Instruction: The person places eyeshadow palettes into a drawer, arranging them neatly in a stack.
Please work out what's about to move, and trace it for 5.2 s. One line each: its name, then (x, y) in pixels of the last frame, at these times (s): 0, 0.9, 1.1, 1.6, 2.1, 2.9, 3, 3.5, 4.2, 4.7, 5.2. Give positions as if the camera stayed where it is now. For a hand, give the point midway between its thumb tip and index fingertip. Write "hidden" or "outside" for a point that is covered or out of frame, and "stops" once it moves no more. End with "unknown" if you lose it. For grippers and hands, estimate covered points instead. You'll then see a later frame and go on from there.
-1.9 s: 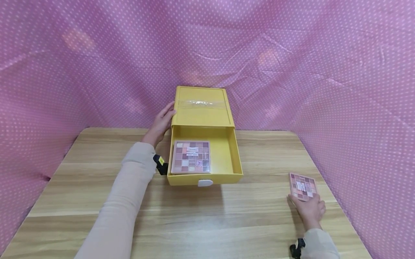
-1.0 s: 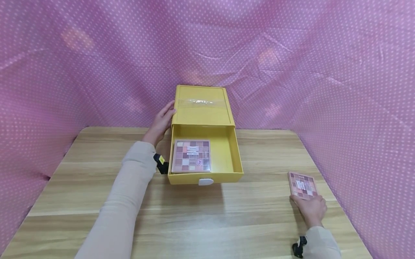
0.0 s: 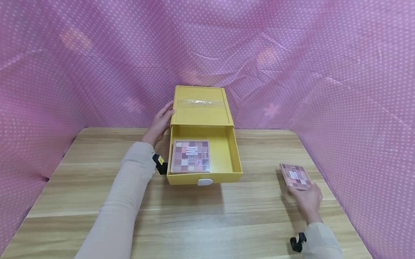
pink eyeshadow palette: (296, 176) (292, 152) (288, 148) (280, 139) (265, 136) (235, 138) (230, 140) (209, 146) (198, 153) (195, 155) (192, 157)
right hand: (298, 186) (295, 161) (294, 156) (285, 148) (270, 145) (246, 145) (243, 146) (222, 149) (210, 152) (207, 153) (204, 155)

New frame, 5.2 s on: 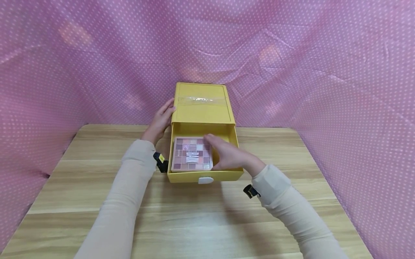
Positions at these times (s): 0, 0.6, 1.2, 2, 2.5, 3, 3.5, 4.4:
right hand: (204, 153) (204, 152) (205, 143) (196, 181) (192, 197) (195, 196) (197, 187) (199, 179)

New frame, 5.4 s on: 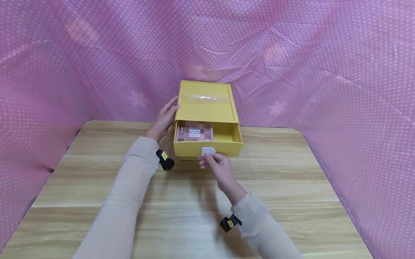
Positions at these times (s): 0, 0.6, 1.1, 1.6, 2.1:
right hand: (202, 155) (201, 143) (200, 137) (199, 134) (194, 140)

